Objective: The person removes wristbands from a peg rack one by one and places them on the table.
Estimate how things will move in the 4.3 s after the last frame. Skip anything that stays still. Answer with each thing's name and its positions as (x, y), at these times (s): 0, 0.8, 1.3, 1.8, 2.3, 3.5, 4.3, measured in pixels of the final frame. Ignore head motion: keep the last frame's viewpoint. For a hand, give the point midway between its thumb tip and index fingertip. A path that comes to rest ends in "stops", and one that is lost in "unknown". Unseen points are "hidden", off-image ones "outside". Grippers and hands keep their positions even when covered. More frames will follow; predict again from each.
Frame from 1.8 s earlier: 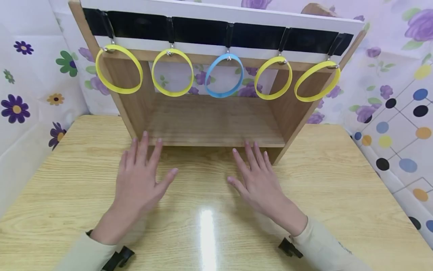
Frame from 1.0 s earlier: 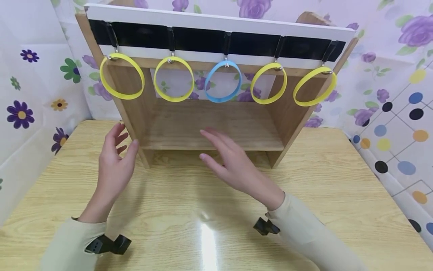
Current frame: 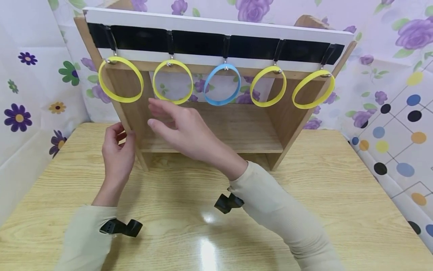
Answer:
yellow wristband: (121, 80) (122, 79) (115, 80) (102, 64) (119, 100) (188, 156) (216, 170)
right hand: (149, 112) (140, 92) (132, 91) (125, 77) (139, 104) (198, 150) (223, 163)

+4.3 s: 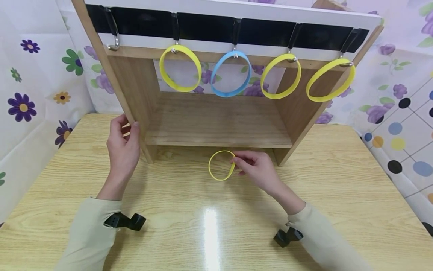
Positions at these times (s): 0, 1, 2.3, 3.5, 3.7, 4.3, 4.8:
yellow wristband: (222, 166) (247, 182) stops
right hand: (229, 158) (253, 175) (254, 169) (224, 140) (217, 132) (197, 102) (188, 86)

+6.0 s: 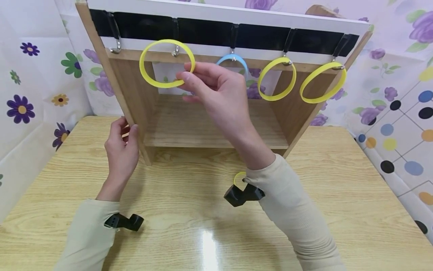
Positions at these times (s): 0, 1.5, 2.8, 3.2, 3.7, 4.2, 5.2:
yellow wristband: (167, 64) (198, 139) (240, 171) (253, 176) (268, 180) (269, 183) (267, 184)
right hand: (181, 76) (208, 132) (245, 161) (258, 166) (272, 171) stops

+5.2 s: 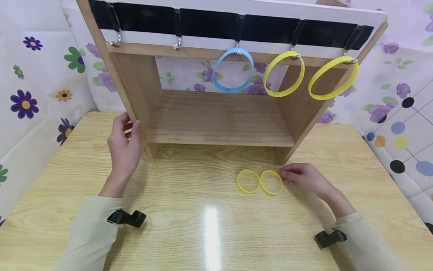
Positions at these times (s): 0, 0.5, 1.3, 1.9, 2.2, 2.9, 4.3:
blue wristband: (233, 70) (233, 70) (233, 70) (233, 70) (233, 70) (234, 71) (222, 79)
right hand: (277, 172) (279, 163) (260, 135) (249, 113) (244, 101) (236, 85) (235, 89)

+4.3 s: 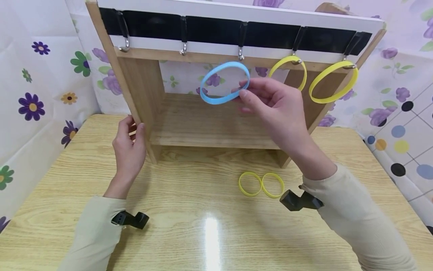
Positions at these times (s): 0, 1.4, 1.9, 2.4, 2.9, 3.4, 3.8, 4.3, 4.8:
blue wristband: (225, 83) (248, 142) (256, 154) (261, 162) (274, 171) (285, 175) (293, 176) (296, 185) (296, 185)
right hand: (238, 93) (256, 141) (261, 150) (266, 157) (279, 165) (290, 168) (296, 170) (300, 178) (298, 179)

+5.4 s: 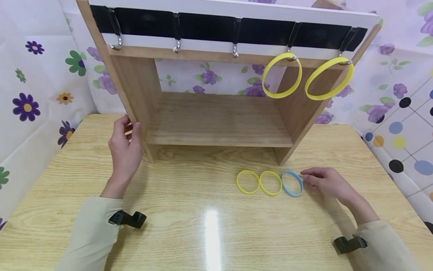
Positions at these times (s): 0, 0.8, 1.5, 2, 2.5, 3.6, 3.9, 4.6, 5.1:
yellow wristband: (281, 75) (281, 75) (281, 75) (281, 75) (281, 75) (283, 70) (283, 69) (265, 118) (258, 144)
right hand: (298, 174) (298, 155) (297, 134) (293, 113) (285, 102) (291, 80) (291, 80) (274, 120) (267, 142)

